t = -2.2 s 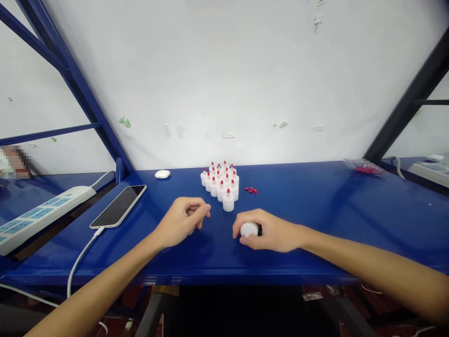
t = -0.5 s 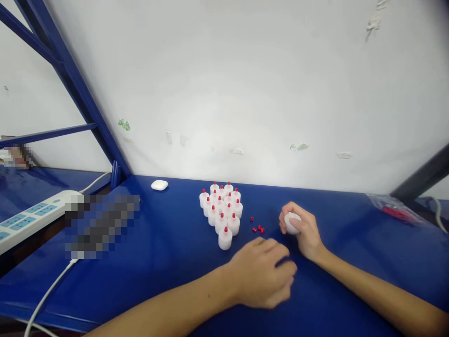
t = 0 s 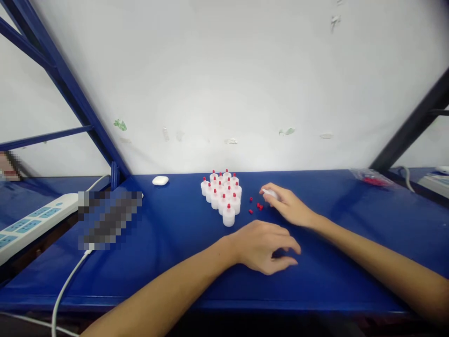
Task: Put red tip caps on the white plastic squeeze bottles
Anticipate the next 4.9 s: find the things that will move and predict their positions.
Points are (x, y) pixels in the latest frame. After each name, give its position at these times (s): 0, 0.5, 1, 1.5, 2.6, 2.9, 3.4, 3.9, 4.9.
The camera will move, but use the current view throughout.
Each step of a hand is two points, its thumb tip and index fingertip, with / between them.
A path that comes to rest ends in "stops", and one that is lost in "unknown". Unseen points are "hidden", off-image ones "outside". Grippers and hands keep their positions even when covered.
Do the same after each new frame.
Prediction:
white squeeze bottle: (271, 195) (272, 202) (271, 205) (271, 206) (270, 206) (271, 209) (274, 207) (278, 212) hidden
white squeeze bottle with red cap: (229, 216) (229, 216) (229, 216) (229, 216) (215, 212) stops
left hand: (295, 261)/(294, 252) (246, 216)/(249, 213) (242, 218)/(247, 215) (247, 218)/(253, 218) (243, 214)/(243, 215) (257, 211)/(259, 209) (266, 212)/(266, 210) (267, 220)/(272, 216) (262, 211)/(255, 211)
right hand: (264, 194)/(260, 194) (263, 203)/(260, 204) (263, 206)/(259, 207) (263, 207)/(259, 208) (262, 207)/(260, 208) (266, 210)/(261, 212) (267, 209)/(267, 213) (264, 212)/(272, 220) (274, 201)/(267, 196)

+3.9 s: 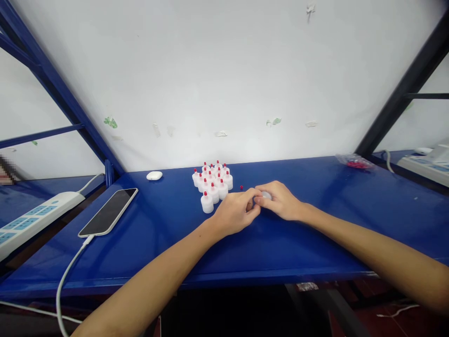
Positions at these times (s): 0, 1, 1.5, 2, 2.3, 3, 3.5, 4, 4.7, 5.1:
white squeeze bottle: hidden (261, 183) (264, 177) (259, 183) (260, 185) (262, 190) (266, 196) (249, 188) hidden hidden
red tip cap: hidden hidden hidden hidden (249, 183) (255, 187) (260, 196) (241, 184) hidden hidden
left hand: (255, 205)/(260, 201) (250, 197)/(245, 199) (250, 198)/(247, 196) (247, 197)/(245, 197) (248, 186)/(248, 184) (254, 192)/(255, 190) (257, 199)/(260, 197) (242, 189)/(243, 186) (249, 197)/(252, 195) (248, 197)/(248, 194)
right hand: (252, 198)/(260, 206) (262, 188)/(256, 184) (264, 183)/(256, 176) (259, 181)/(258, 185) (263, 185)/(257, 186) (259, 188)/(262, 196) (257, 197)/(268, 202) (263, 184)/(264, 191) (261, 189)/(257, 184) (266, 186)/(261, 179)

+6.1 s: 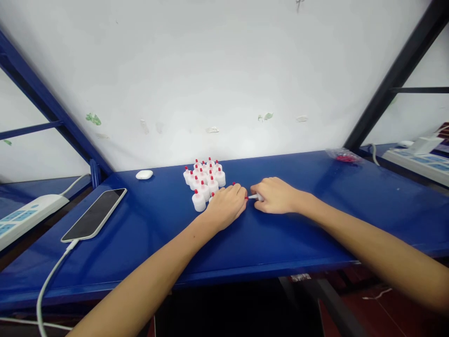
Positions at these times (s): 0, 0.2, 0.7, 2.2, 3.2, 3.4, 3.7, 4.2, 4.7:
white squeeze bottle: (258, 197) (258, 195) (261, 199) (215, 201) (207, 195) stops
white squeeze bottle: hidden hidden hidden (251, 178) (249, 183) (249, 185) (248, 182) (248, 186) (258, 199)
red tip cap: (247, 198) (248, 196) hidden (212, 190) (206, 186) stops
left hand: (245, 200)/(242, 199) (247, 198)/(244, 197) (253, 201)/(256, 192) (217, 187)/(215, 187) (243, 202)/(239, 210) (240, 196)/(243, 196) (237, 192)/(240, 191) (242, 191)/(243, 191) (248, 190)/(250, 187)
right hand: (258, 202)/(260, 201) (257, 200)/(257, 199) (246, 192)/(244, 203) (245, 182)/(246, 184) (249, 187)/(245, 180) (249, 188)/(247, 184) (249, 184)/(245, 181) (247, 188)/(239, 185) (244, 185)/(242, 196)

